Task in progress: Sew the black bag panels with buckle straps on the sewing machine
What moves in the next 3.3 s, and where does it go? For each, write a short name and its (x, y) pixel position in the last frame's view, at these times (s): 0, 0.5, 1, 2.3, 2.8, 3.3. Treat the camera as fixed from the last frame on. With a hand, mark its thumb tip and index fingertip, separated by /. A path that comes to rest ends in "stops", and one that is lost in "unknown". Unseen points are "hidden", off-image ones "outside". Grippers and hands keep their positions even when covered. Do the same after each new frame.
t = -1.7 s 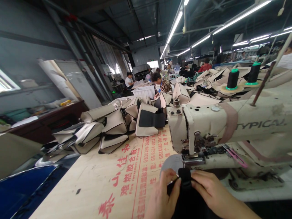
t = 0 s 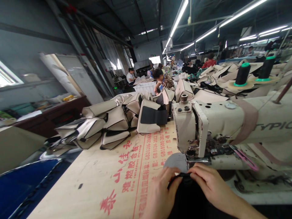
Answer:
beige bag with black lining: (188, 200) (189, 198) (191, 202) (172, 179) (158, 184) (157, 189)
right hand: (192, 176)/(188, 179) (194, 178)/(185, 171) (193, 175)/(184, 172) (190, 165)/(184, 169) (191, 165)/(184, 168) unknown

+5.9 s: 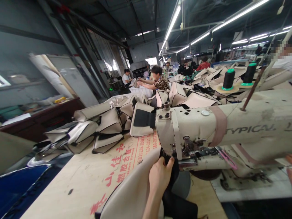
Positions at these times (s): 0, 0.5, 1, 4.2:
beige bag with black lining: (146, 189) (152, 192) (152, 192) (125, 190)
left hand: (171, 159)/(167, 169) (171, 161)/(167, 173) (171, 160)/(168, 171) (149, 202)/(147, 200)

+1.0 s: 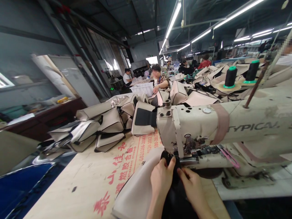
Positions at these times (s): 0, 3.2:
beige bag with black lining: (153, 189) (126, 187)
left hand: (172, 158)/(169, 169) (151, 198)/(149, 196)

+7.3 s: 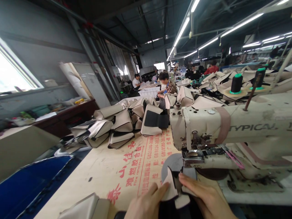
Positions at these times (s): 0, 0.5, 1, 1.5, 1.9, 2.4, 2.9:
black-lined bag with flap and buckle strap: (176, 204) (178, 193) (182, 194) (181, 193) (179, 197) (182, 197) (183, 196)
left hand: (155, 195)/(169, 183) (185, 190)/(179, 179) (175, 189)/(180, 181) (186, 179)/(180, 190) (188, 179)/(180, 189) (181, 181)/(186, 175) (180, 181)/(187, 183)
right hand: (192, 195)/(179, 181) (193, 186)/(181, 173) (187, 187)/(183, 182) (188, 193)/(195, 197) (190, 191)/(193, 188) (193, 182)/(192, 183) (191, 181)/(189, 181)

